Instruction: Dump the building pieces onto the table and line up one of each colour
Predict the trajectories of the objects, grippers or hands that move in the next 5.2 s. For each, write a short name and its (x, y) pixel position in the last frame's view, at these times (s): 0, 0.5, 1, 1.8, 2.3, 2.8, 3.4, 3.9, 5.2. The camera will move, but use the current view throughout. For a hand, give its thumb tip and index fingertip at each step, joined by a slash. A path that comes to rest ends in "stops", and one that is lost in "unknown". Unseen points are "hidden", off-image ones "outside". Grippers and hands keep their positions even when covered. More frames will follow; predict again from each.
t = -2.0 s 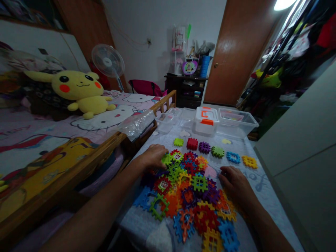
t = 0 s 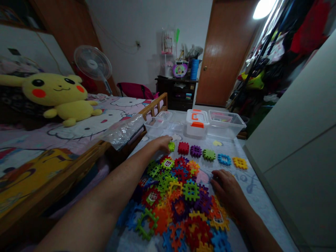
lime green window piece: (167, 162) (168, 161) (163, 154) (169, 147) (169, 147) (169, 147) (169, 147) (169, 147) hidden
lime green window piece: hidden hidden hidden hidden (170, 178) (177, 181) (167, 160) hidden (168, 146)
left hand: (167, 153)/(172, 143) (161, 168)/(173, 160) (159, 164)/(168, 154) (155, 174)/(164, 163) (164, 188)/(175, 170) (169, 193)/(183, 177) (164, 170)/(172, 154) (168, 186)/(170, 170) (166, 155)/(167, 144)

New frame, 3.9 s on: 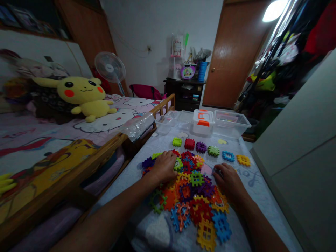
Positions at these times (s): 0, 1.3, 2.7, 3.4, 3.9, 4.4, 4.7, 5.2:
left hand: (176, 174)/(177, 161) (174, 148)/(175, 139) (175, 146)/(180, 136) (166, 149)/(165, 148) (157, 147)/(160, 143) (162, 148)/(163, 146) (160, 144)/(163, 142) (162, 147)/(162, 144)
right hand: (214, 171)/(213, 171) (214, 172)/(213, 171) (215, 172)/(213, 172) (218, 171)/(213, 170) (209, 167)/(204, 167) (187, 169)/(186, 166) (191, 168)/(190, 165) (197, 163)/(198, 163)

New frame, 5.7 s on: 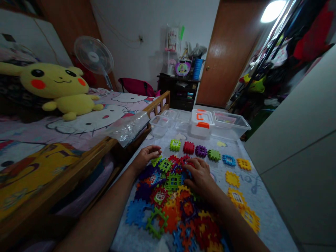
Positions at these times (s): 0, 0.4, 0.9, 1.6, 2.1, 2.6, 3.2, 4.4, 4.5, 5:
red building piece: (186, 162) (193, 165) (201, 171) (202, 173) (200, 171) (208, 171) (208, 171) (188, 144) stops
left hand: (160, 153)/(160, 150) (161, 154)/(161, 150) (161, 154)/(161, 151) (161, 154)/(161, 151) (161, 155)/(161, 151) (161, 155)/(161, 151) (161, 155)/(161, 152) (162, 154)/(162, 151) (162, 154)/(162, 151) (164, 160)/(166, 156)
right hand: (187, 180)/(181, 168) (197, 165)/(197, 166) (197, 177)/(195, 171) (205, 179)/(205, 172) (199, 178)/(203, 174) (211, 177)/(211, 172) (210, 175)/(212, 173) (188, 148)/(189, 144) (187, 149)/(189, 143) (197, 170)/(191, 162)

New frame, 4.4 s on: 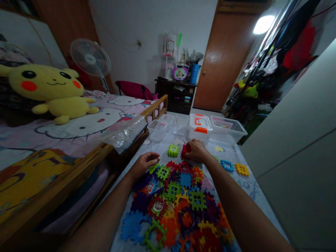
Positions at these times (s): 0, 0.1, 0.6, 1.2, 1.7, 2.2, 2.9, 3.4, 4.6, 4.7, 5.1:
solid blue square piece: (186, 180) (186, 180) (186, 180) (191, 181) (213, 180) (217, 182) (217, 182) (217, 182) (217, 183) (217, 183) (221, 180)
blue building piece: hidden hidden hidden hidden hidden hidden (202, 194) (218, 185) (215, 179) (215, 179) (218, 176)
left hand: (160, 161)/(160, 157) (160, 161)/(160, 157) (163, 167)/(164, 162) stops
right hand: (186, 154)/(188, 149) (186, 154)/(188, 149) (196, 177)/(190, 168) (199, 176)/(196, 176) (218, 186)/(213, 185) (202, 216)/(194, 192) (208, 196)/(202, 193) (215, 185)/(213, 184) (211, 185)/(213, 177) (211, 185)/(214, 176) (216, 182)/(218, 172)

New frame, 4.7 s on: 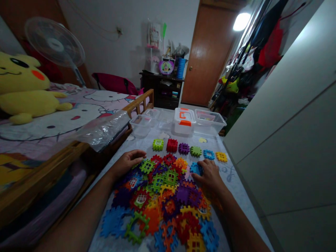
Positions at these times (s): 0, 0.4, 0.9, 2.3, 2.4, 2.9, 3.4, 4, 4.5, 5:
solid blue square piece: (196, 169) (199, 167) (210, 153) hidden hidden hidden hidden hidden hidden hidden
blue building piece: (197, 167) (200, 165) (211, 151) stops
yellow piece with white window: (215, 187) (215, 187) (215, 187) (215, 187) (215, 187) (217, 188) (212, 172) stops
right hand: (194, 173)/(197, 166) (198, 170)/(201, 161) (212, 157)/(210, 149) (217, 170)/(216, 170) (215, 172)/(213, 170) (221, 198)/(219, 187) (218, 173)/(214, 172) (206, 179)/(204, 166) (209, 178)/(206, 167) (209, 178)/(205, 166)

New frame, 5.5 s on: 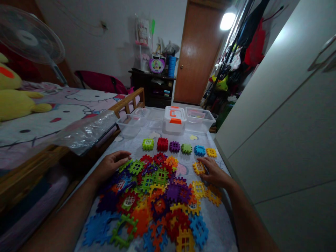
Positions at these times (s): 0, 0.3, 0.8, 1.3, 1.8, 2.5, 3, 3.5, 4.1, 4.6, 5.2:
yellow piece with white window: (200, 168) (199, 168) (213, 151) stops
yellow four-pane window piece: (199, 189) (199, 189) (199, 189) (199, 189) (198, 189) (200, 172) stops
yellow open frame piece: (214, 195) (214, 195) (214, 195) (214, 195) (214, 195) (214, 195) (216, 195) (215, 173) (209, 175) (201, 171) (201, 171)
right hand: (202, 175)/(196, 161) (203, 174)/(197, 165) (216, 158)/(213, 149) (213, 156)/(211, 146) (206, 196)/(198, 180) (204, 170)/(199, 166) (217, 191)/(215, 189) (217, 172)/(218, 172) (208, 182)/(206, 171) (202, 178)/(197, 166) (200, 180)/(197, 164)

